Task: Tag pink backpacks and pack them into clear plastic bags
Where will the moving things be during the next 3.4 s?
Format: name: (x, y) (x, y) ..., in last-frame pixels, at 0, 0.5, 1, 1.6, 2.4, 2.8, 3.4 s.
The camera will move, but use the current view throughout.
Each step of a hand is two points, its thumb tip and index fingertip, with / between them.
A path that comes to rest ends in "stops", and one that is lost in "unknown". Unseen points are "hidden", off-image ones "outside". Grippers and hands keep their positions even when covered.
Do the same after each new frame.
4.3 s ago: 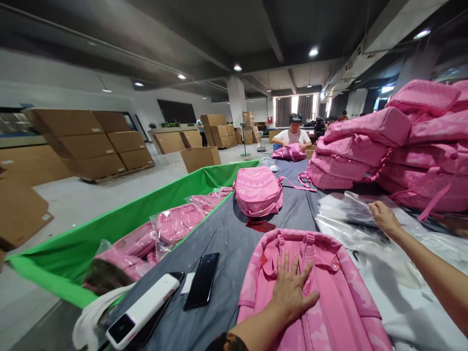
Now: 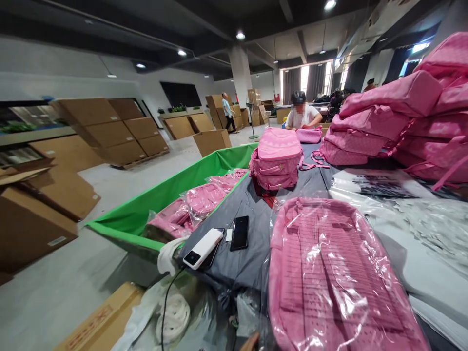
dark red tag with white label: hidden hidden (365, 311) (392, 341) (371, 339) (363, 340) (377, 343)

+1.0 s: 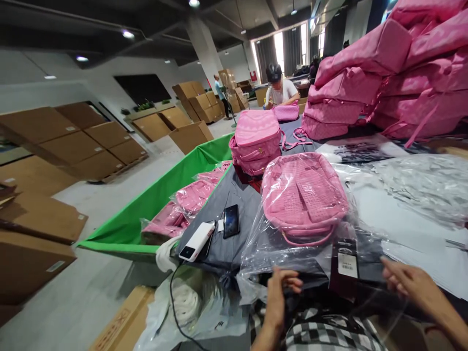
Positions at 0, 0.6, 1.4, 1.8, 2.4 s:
dark red tag with white label: (345, 261) (367, 279) (350, 281) (342, 283) (353, 282)
left hand: (274, 265)/(292, 271) (342, 273)/(342, 275) (336, 268)/(339, 264) (340, 259)/(336, 262) (354, 268)/(345, 267)
right hand: (378, 257)/(384, 277) (349, 237)/(349, 240) (358, 253)/(354, 254) (369, 247)/(358, 253) (361, 263)/(353, 262)

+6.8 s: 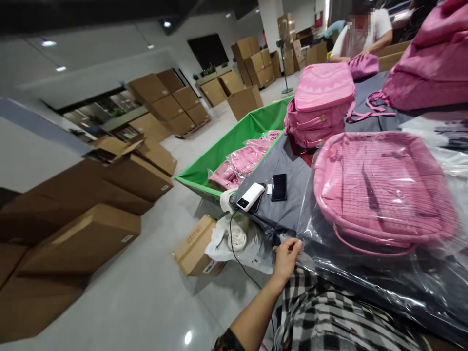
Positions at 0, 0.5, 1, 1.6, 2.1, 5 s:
clear plastic bag: (380, 210) (379, 216) (380, 209) (383, 207) (386, 208) (385, 201)
left hand: (302, 239)/(301, 247) (288, 245)/(292, 238) (294, 231)/(296, 234) (363, 251)/(346, 227) (349, 237)/(345, 240) (350, 226)/(341, 231)

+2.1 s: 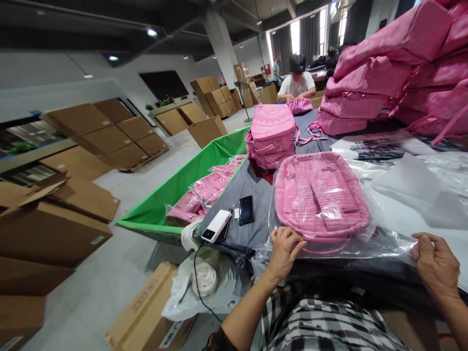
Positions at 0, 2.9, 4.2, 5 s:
clear plastic bag: (325, 209) (324, 203) (318, 203) hidden
left hand: (305, 241)/(304, 244) (305, 230)/(300, 237) unknown
right hand: (417, 234)/(414, 236) (453, 256)/(464, 275) (328, 236)/(334, 232) outside

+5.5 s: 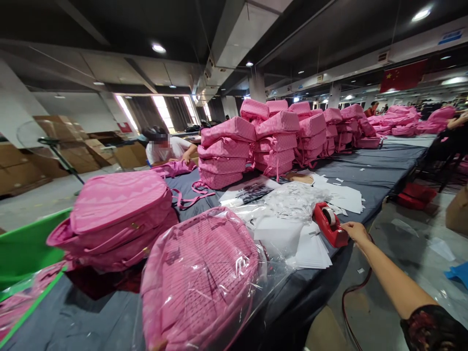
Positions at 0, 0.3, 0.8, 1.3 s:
strip of clear tape: (339, 227) (353, 241) (243, 300) (178, 293)
right hand: (340, 223)/(342, 229) (347, 233)/(352, 240) (238, 297)/(252, 294) (192, 310)/(192, 293)

